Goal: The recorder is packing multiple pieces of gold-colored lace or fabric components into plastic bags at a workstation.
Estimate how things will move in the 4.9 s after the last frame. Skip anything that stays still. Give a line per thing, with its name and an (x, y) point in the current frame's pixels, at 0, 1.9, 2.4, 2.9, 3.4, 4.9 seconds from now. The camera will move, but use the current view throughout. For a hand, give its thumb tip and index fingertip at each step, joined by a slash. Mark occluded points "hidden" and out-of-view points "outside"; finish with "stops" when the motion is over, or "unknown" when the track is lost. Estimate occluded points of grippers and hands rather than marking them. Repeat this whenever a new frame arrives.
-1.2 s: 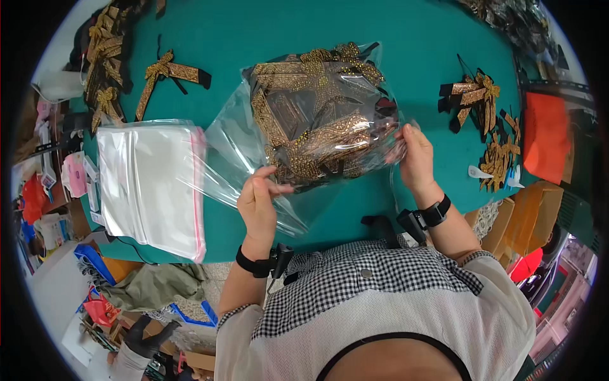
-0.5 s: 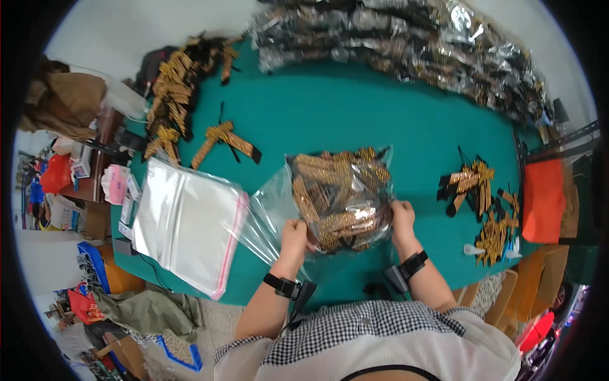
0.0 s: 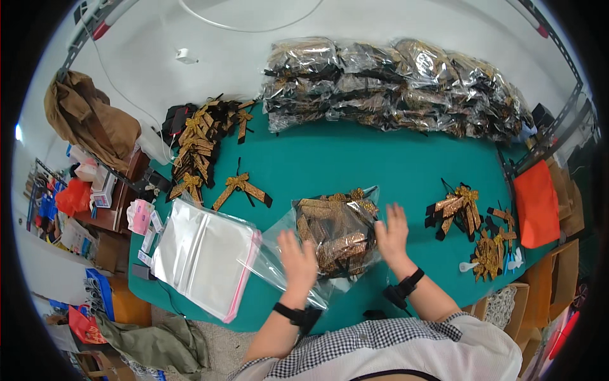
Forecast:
clear bag filled with gold bows: (336, 234) (336, 234) (343, 161) (345, 153) stops
empty clear plastic bag: (281, 259) (299, 270) (284, 268) (277, 273) (262, 273) (242, 258)
left hand: (309, 243)/(290, 234) (268, 264)/(268, 251) (245, 265)/(245, 252) (245, 266)/(241, 247) (218, 256)/(213, 243) (212, 229)/(210, 219)
right hand: (377, 225)/(388, 208) (326, 262)/(338, 254) (341, 170)/(336, 172) (292, 242)/(309, 228) (275, 269)/(277, 262) (216, 150)/(234, 154)

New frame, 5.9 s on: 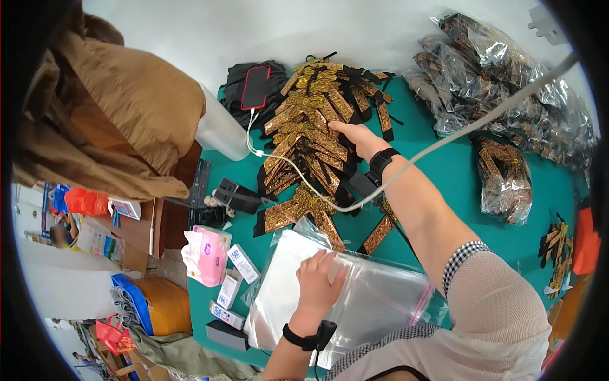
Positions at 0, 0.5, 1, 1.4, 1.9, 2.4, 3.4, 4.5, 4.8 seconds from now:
stack of gold and black bows: (312, 107) (315, 105) (338, 78) (386, 72) (453, 162) (461, 289) (457, 313) (458, 313) (460, 307)
left hand: (345, 273)/(336, 256) (345, 269)/(338, 255) (352, 264)/(342, 245) (393, 229)/(382, 209) (426, 230)/(417, 209) (433, 298)/(459, 270) (429, 318)/(449, 303) (440, 339)/(439, 320) (444, 337)/(443, 322)
right hand: (327, 122)/(342, 129) (334, 121)/(354, 125) (357, 110)/(371, 109) (388, 108)/(391, 110) (446, 217)/(445, 208) (455, 319)/(480, 300) (455, 340)/(459, 304) (466, 323)/(468, 297) (460, 326)/(469, 296)

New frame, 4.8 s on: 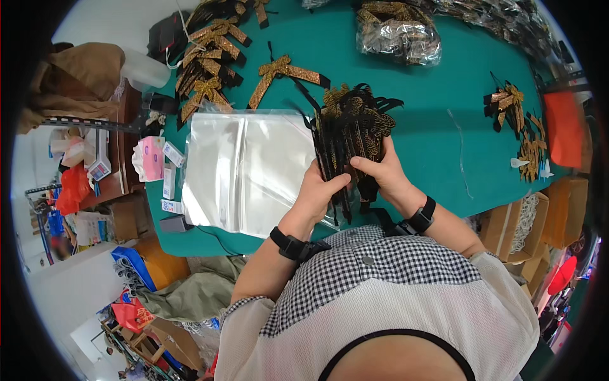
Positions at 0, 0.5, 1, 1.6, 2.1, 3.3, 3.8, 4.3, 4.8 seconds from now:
stack of gold and black bows: (350, 136) (349, 135) (348, 135) (324, 138) (338, 143) (324, 142) (331, 140) (337, 143) (332, 148)
left hand: (347, 176)/(343, 161) (340, 156)/(337, 139) (344, 154)/(344, 142) (324, 153)/(340, 147) (352, 191)/(348, 159) (329, 168)/(337, 154) (339, 171)/(340, 155) (339, 173)/(341, 157) (339, 166)/(342, 152)
right hand: (359, 159)/(368, 130) (360, 165)/(370, 126) (368, 158)/(370, 121) (354, 160)/(355, 120) (356, 159)/(354, 132) (356, 143)/(352, 138) (350, 150)/(350, 140) (356, 155)/(352, 144) (353, 176)/(350, 157)

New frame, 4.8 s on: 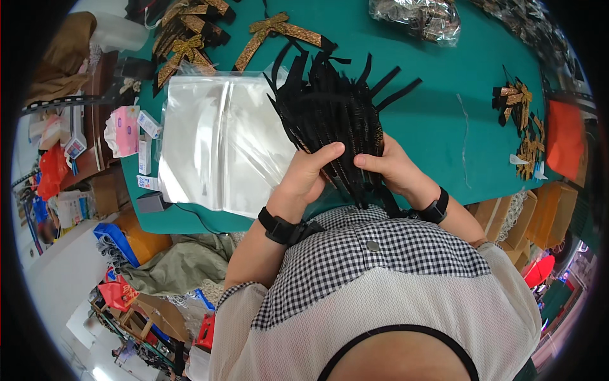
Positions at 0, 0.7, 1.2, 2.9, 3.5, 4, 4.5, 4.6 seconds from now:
stack of gold and black bows: (331, 122) (346, 118) (345, 119) (353, 120) (370, 122) (371, 121) (369, 116) (366, 115)
left hand: (340, 144)/(343, 127) (335, 153)/(338, 135) (343, 153)/(345, 136) (355, 155)/(354, 131) (356, 157)/(359, 135) (351, 151)/(338, 136) (331, 141)/(327, 128) (334, 141)/(329, 130)
right hand: (355, 157)/(350, 134) (392, 142)/(378, 131) (381, 145)/(369, 129) (360, 167)/(372, 119) (387, 158)/(381, 130) (384, 158)/(380, 131) (377, 156)/(375, 124) (376, 156)/(373, 125)

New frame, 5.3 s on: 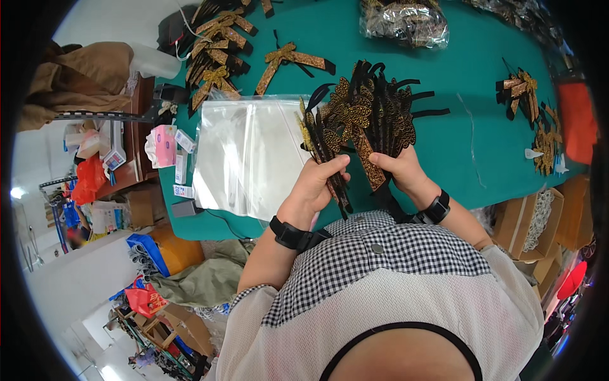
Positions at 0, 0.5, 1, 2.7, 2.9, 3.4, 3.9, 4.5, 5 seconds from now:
stack of gold and black bows: (362, 126) (353, 121) (345, 132) (322, 132) (320, 131) (331, 128) (329, 132) (336, 129) (339, 130)
single gold and black bow: hidden hidden (381, 113) (314, 48) stops
left hand: (341, 155)/(343, 155) (350, 150)/(351, 131) (352, 155)/(355, 140) (332, 166)/(333, 139) (332, 162)/(333, 138) (334, 156)/(337, 137) (338, 160)/(341, 141) (346, 166)/(347, 146) (338, 166)/(342, 149)
right hand: (372, 156)/(371, 132) (368, 153)/(362, 125) (377, 134)/(362, 130) (353, 42)/(362, 43) (376, 98)/(371, 99) (351, 134)/(350, 123) (348, 137)/(351, 132) (345, 133)/(348, 121) (352, 129)/(351, 120)

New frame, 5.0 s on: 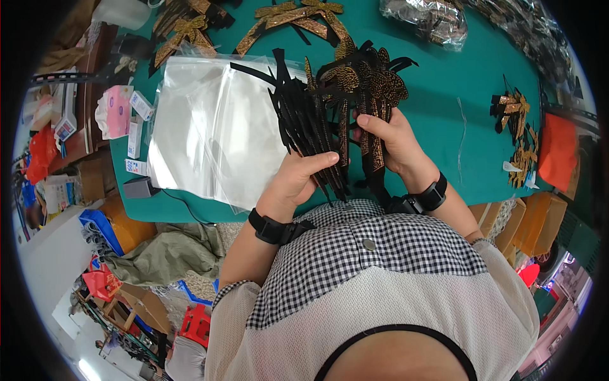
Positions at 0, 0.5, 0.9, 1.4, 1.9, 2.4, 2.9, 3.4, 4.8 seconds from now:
stack of gold and black bows: (341, 112) (334, 111) (334, 113) (344, 116) (348, 117) (352, 118) (352, 116) (352, 114) (375, 109)
left hand: (335, 154)/(338, 134) (341, 155)/(340, 129) (346, 159)/(342, 129) (334, 150)/(335, 127) (336, 153)/(340, 132) (339, 148)/(342, 128) (329, 141)/(332, 128) (350, 157)/(344, 130) (400, 135)/(386, 115)
right hand: (361, 116)/(355, 103) (343, 138)/(349, 102) (343, 141)/(348, 103) (358, 134)/(358, 102) (360, 138)/(364, 105) (364, 136)/(366, 105) (363, 135)/(366, 106) (354, 133)/(360, 103) (397, 145)/(391, 130)

